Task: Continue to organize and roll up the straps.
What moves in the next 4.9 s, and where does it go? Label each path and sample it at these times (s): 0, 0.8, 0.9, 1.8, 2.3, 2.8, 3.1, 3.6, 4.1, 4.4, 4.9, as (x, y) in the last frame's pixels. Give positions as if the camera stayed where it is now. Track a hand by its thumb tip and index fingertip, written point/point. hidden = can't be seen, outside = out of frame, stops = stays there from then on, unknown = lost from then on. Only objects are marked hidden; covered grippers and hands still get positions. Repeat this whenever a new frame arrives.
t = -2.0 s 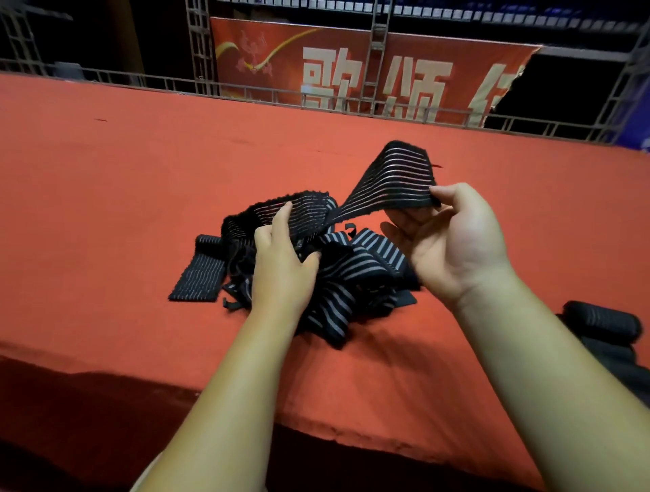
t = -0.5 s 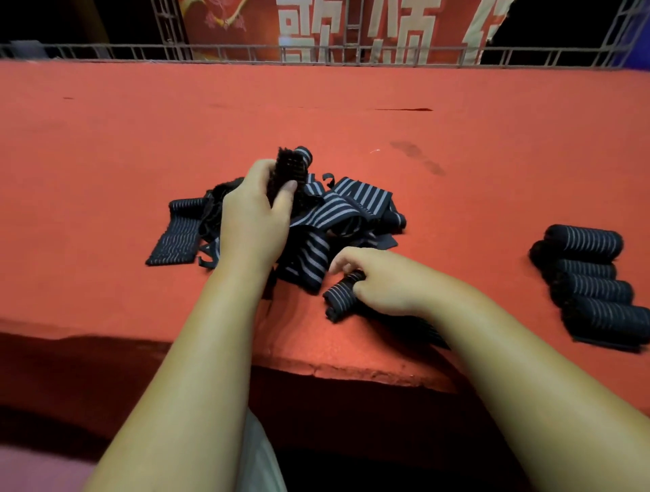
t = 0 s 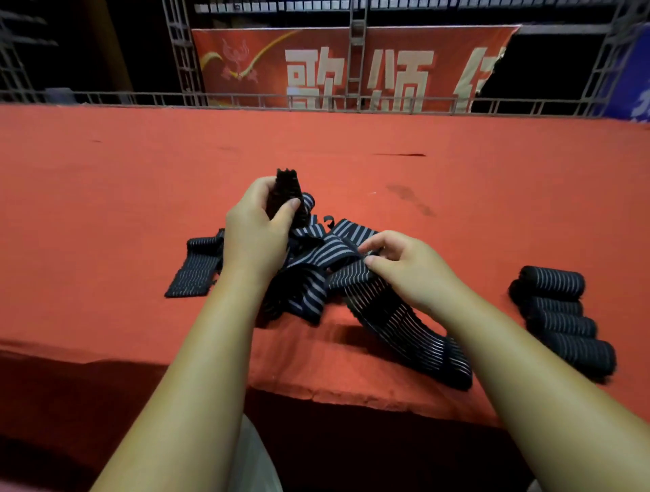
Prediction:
black pinstriped elastic strap: (401, 320) (388, 238) (400, 232) (452, 264) (471, 266) (480, 277) (481, 278) (471, 284) (443, 366) (429, 344) (427, 340)
black pinstriped elastic strap: (287, 201) (277, 92) (302, 104) (434, 245) (450, 257) (477, 276) (479, 278) (471, 284) (443, 366) (429, 347) (427, 343)
left hand: (293, 202)/(290, 187) outside outside (423, 56)/(434, 75) (395, 106)/(445, 73) (462, 93)/(476, 86) (458, 79)/(485, 86) (480, 109)/(483, 133) (414, 212)/(416, 218) (405, 243)/(405, 244) (416, 237)/(420, 241)
right hand: (369, 258)/(360, 255) (391, 85)/(381, 113) (407, 54)/(390, 88) (479, 90)/(458, 116) (517, 100)/(493, 120) (534, 101)/(508, 117) (537, 108)/(519, 118) (559, 104)/(509, 153) (460, 219)/(457, 234) (444, 248)/(440, 251) (446, 252)/(440, 254)

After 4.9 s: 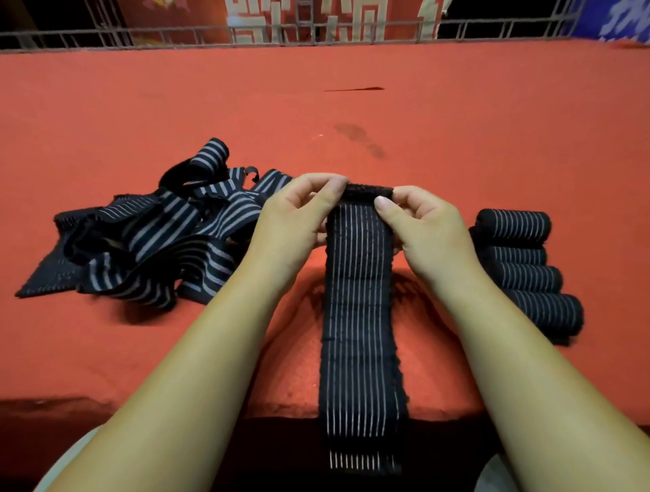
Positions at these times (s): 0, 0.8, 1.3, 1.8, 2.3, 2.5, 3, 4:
black pinstriped elastic strap: (360, 320) (358, 328) (358, 331) (360, 330) (359, 328) (362, 330) (363, 325) (374, 331)
black pinstriped elastic strap: (360, 323) (358, 332) (358, 333) (360, 332) (359, 331) (362, 332) (363, 329) (373, 334)
left hand: (338, 184)/(346, 190) (339, 232)/(343, 211) (342, 235)/(346, 220) (345, 238)/(349, 228) (343, 235)/(346, 225) (348, 235)/(350, 227) (351, 232)/(349, 232) (349, 359)/(338, 356)
right hand: (381, 202)/(374, 205) (378, 228)/(370, 221) (376, 232)/(373, 223) (375, 238)/(374, 219) (373, 236)/(371, 224) (377, 234)/(372, 223) (381, 229)/(378, 225) (393, 242)/(392, 235)

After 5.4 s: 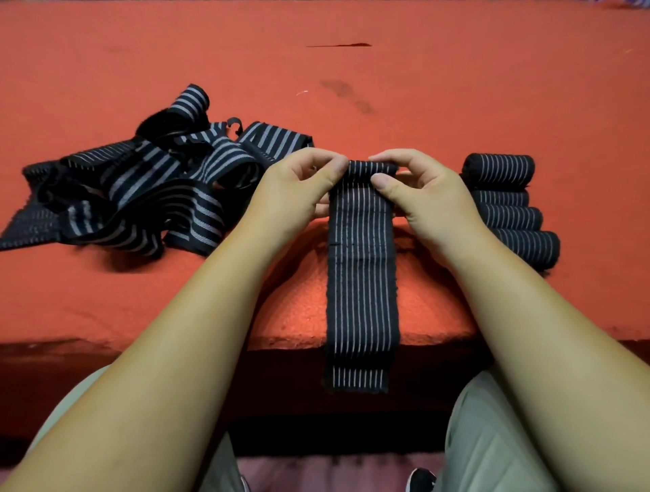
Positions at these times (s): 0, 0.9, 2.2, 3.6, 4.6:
black pinstriped elastic strap: (362, 259) (360, 263) (355, 241) (351, 211) (351, 197)
black pinstriped elastic strap: (362, 262) (360, 263) (355, 241) (351, 211) (351, 197)
left hand: (341, 165)/(344, 170) (337, 190)/(337, 173) (333, 188)/(333, 177) (328, 182)/(329, 174) (332, 187)/(334, 175)

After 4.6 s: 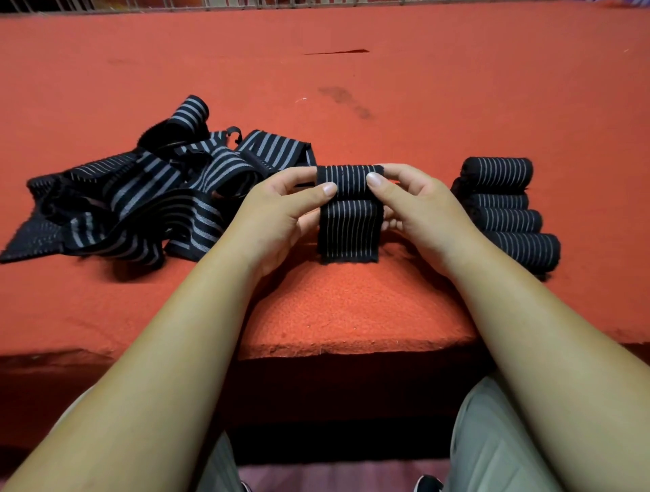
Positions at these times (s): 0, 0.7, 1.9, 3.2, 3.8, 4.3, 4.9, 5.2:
black pinstriped elastic strap: (349, 203) (353, 205) (351, 195) (360, 192) (461, 175) (481, 186) (473, 190) (508, 191)
black pinstriped elastic strap: (349, 203) (353, 205) (351, 195) (360, 192) (461, 175) (481, 186) (473, 190) (508, 191)
left hand: (330, 194)/(333, 181) (332, 187)/(335, 186) (329, 197)/(325, 184) (342, 198)/(341, 179) (452, 184)/(452, 166) (480, 201)/(482, 184) (448, 196)/(453, 191) (358, 201)/(367, 196)
right hand: (369, 181)/(364, 174) (370, 189)/(364, 169) (367, 182)/(360, 180) (381, 194)/(383, 168) (513, 173)/(517, 146) (538, 187)/(535, 166) (540, 172)/(537, 154) (438, 171)/(430, 161)

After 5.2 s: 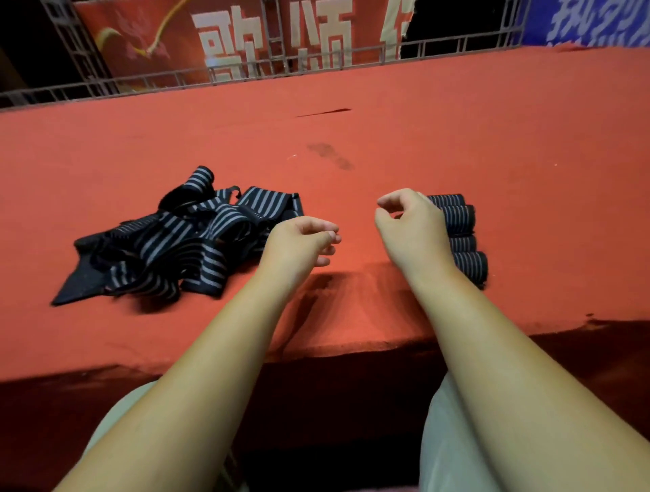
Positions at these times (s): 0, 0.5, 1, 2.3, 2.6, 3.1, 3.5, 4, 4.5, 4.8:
black pinstriped elastic strap: hidden hidden (268, 234) (336, 245) (335, 259) (316, 267) (313, 260) (318, 242) (293, 205) (302, 192)
left hand: (327, 238)/(334, 234) (203, 248)/(211, 239) (233, 250)/(238, 225) (285, 240)/(278, 236) (281, 249)/(269, 237) (270, 262)/(256, 246) (269, 263)/(250, 247) (269, 265)/(252, 254) (256, 141)/(252, 114) (265, 69)/(266, 48)
right hand: (383, 212)/(378, 205) (281, 245)/(272, 241) (272, 221)/(265, 223) (367, 216)/(359, 229) (363, 246)/(369, 243) (285, 243)/(301, 245) (284, 230)/(297, 233) (310, 193)/(313, 191) (303, 120)/(303, 130) (296, 83)/(301, 78)

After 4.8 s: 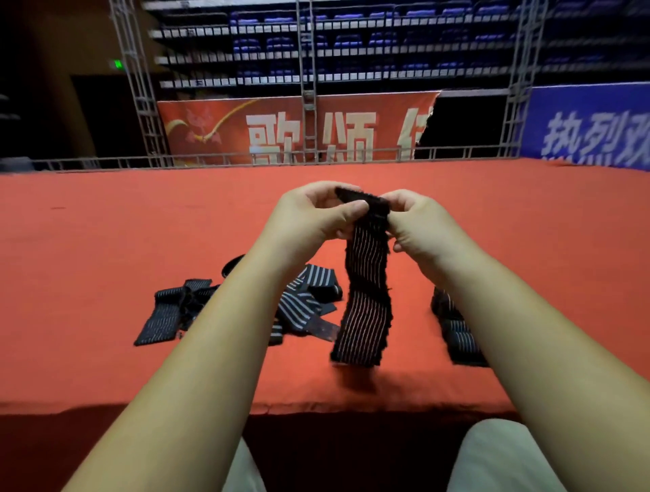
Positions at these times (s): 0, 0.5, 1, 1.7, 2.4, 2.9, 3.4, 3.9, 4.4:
black pinstriped elastic strap: (367, 279) (347, 301) (301, 352) (266, 354) (266, 350) (272, 316) (323, 299) (371, 299) (370, 314)
black pinstriped elastic strap: (166, 312) (166, 312) (166, 312) (168, 310) (165, 289) (236, 295) (325, 284) (375, 284) (366, 279)
left hand: (356, 211)/(355, 198) (318, 174)/(311, 196) (266, 281)/(266, 283) (153, 351)/(167, 343) (141, 291)/(141, 273) (193, 223)/(218, 192) (311, 184)/(305, 189) (337, 203)/(340, 179) (324, 180)/(330, 193)
right hand: (369, 216)/(371, 212) (353, 182)/(341, 197) (298, 278)/(295, 289) (239, 282)/(233, 287) (247, 274)/(242, 281) (269, 221)/(258, 221) (333, 203)/(322, 204) (382, 202)/(368, 206) (376, 218)/(364, 223)

